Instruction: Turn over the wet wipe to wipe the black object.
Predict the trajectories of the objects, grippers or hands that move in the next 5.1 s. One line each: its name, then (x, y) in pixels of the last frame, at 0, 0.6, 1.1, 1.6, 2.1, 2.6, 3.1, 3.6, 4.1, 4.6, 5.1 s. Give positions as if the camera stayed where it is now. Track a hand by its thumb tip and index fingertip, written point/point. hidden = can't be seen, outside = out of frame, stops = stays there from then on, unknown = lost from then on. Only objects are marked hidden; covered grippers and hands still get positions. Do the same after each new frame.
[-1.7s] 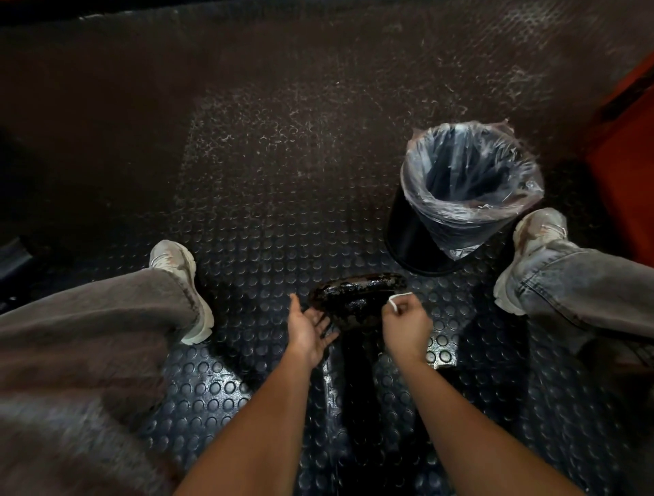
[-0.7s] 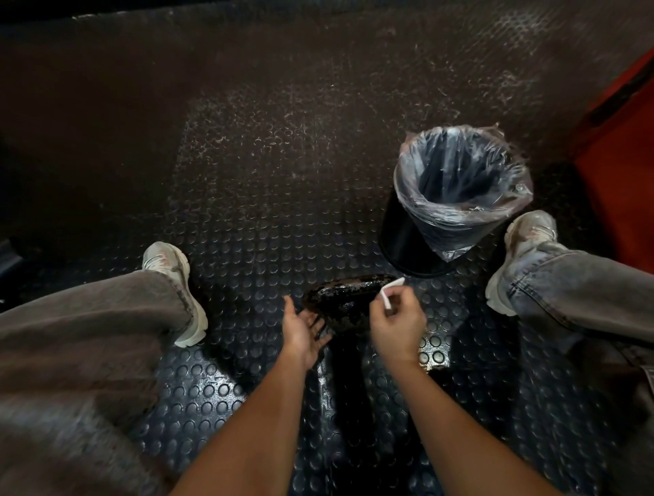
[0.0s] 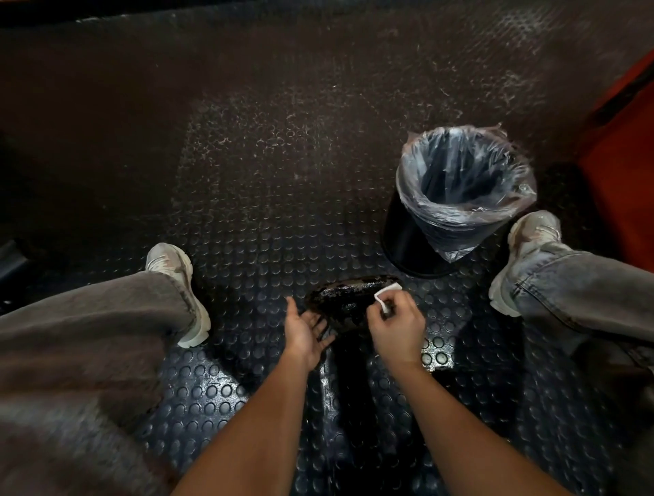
white wet wipe: (384, 294) (387, 295) (391, 287) (407, 290) (403, 296) (396, 303) (384, 300) (384, 295) (395, 285) (397, 298) (403, 299)
right hand: (376, 306)/(378, 304) (378, 308)/(381, 305) (383, 299)/(385, 298) (400, 298)/(402, 297) (399, 299)/(402, 298) (391, 307)/(393, 308) (378, 308)/(379, 307) (375, 307)/(378, 304) (387, 297)/(389, 296) (399, 301)/(401, 300) (396, 304)/(399, 303)

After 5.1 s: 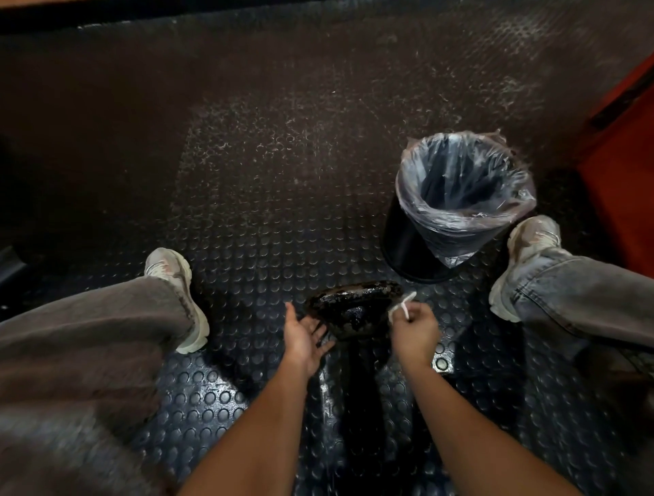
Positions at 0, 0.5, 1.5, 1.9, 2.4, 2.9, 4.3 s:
white wet wipe: (403, 305) (390, 305) (378, 289) (390, 302) (378, 304) (363, 302) (395, 299)
left hand: (289, 304)/(316, 313) (290, 304)/(322, 310) (293, 303)/(330, 308) (288, 304)/(323, 309) (289, 304)/(324, 308) (290, 303)/(326, 308) (288, 304)/(321, 309)
right hand: (396, 310)/(399, 309) (382, 312)/(384, 313) (369, 301)/(371, 299) (384, 307)/(385, 307) (373, 313)/(372, 311) (360, 314)/(358, 310) (389, 306)/(390, 306)

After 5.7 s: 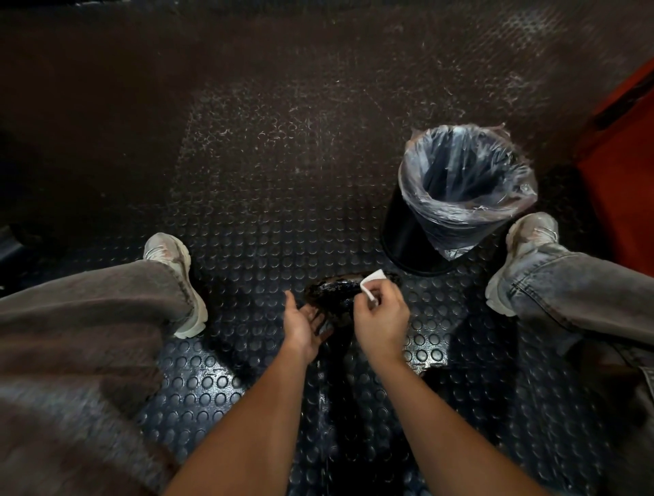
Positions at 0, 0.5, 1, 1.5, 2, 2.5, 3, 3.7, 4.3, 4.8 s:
white wet wipe: (371, 281) (384, 278) (395, 282) (393, 292) (387, 290) (374, 292) (367, 281) (371, 287) (365, 292) (367, 282)
right hand: (364, 297)/(362, 293) (376, 292)/(376, 288) (387, 290)/(390, 288) (387, 297)/(387, 296) (380, 299)/(381, 297) (370, 300)/(370, 300) (361, 297)/(360, 294) (366, 301)/(365, 299) (362, 302)/(361, 300) (359, 298)/(359, 293)

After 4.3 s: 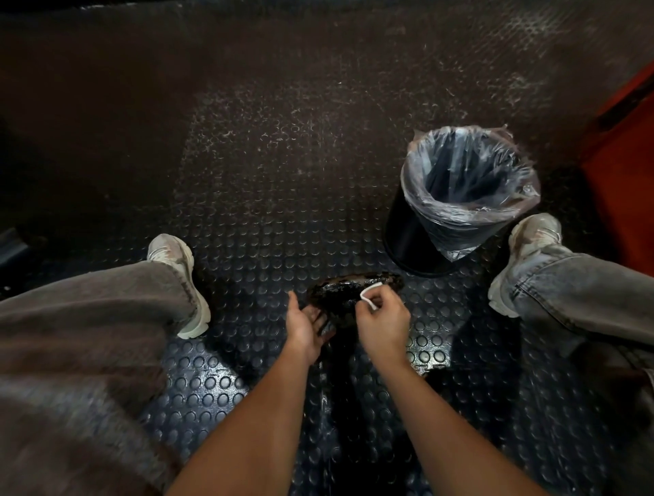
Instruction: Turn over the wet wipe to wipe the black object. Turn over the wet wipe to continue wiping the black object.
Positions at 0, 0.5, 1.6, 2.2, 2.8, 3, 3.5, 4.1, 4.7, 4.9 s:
white wet wipe: (368, 292) (369, 283) (387, 280) (384, 280) (390, 281) (362, 289) (370, 283) (381, 278) (346, 268) (332, 265)
left hand: (293, 292)/(330, 298) (295, 292)/(331, 299) (295, 293)/(330, 299) (294, 291)/(329, 297) (293, 292)/(329, 298) (295, 291)/(332, 298) (297, 292)/(332, 300) (305, 266)/(317, 268) (343, 275)/(344, 258) (321, 266)/(324, 260)
right hand: (365, 303)/(363, 301) (361, 298)/(361, 294) (378, 292)/(381, 288) (375, 292)/(377, 288) (380, 290)/(382, 285) (357, 303)/(354, 299) (361, 299)/(361, 294) (373, 289)/(373, 284) (361, 263)/(356, 254) (360, 259)/(359, 252)

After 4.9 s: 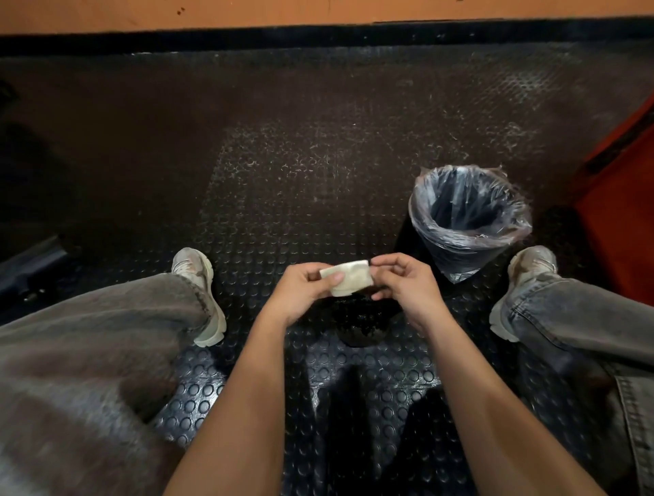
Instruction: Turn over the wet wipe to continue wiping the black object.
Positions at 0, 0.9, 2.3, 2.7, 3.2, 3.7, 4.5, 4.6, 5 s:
white wet wipe: (347, 277) (322, 318) (325, 328) (339, 315) (335, 318) (326, 317) (332, 322) (327, 328) (335, 317)
left hand: (338, 277)/(340, 273) (337, 326)/(334, 319) (338, 329)/(335, 331) (348, 317)/(345, 319) (341, 314)/(339, 319) (331, 316)/(329, 320) (339, 320)/(335, 323) (333, 326)/(333, 332) (344, 314)/(340, 319)
right hand: (373, 273)/(372, 267) (416, 291)/(395, 300) (416, 292)/(399, 301) (415, 293)/(398, 301) (413, 288)/(398, 300) (412, 290)/(398, 301) (421, 295)/(401, 302) stops

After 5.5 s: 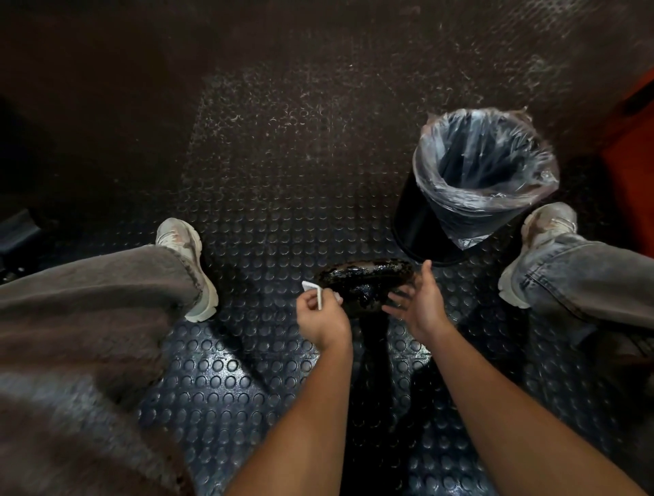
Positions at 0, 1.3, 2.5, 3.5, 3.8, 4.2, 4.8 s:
white wet wipe: (315, 291) (335, 293) (333, 293) (320, 293) (335, 293) (327, 294) (328, 292)
left hand: (329, 291)/(324, 291) (342, 290)/(339, 295) (342, 290)/(339, 294) (330, 293)/(326, 295) (343, 289)/(340, 295) (338, 288)/(333, 292) (336, 287)/(330, 290)

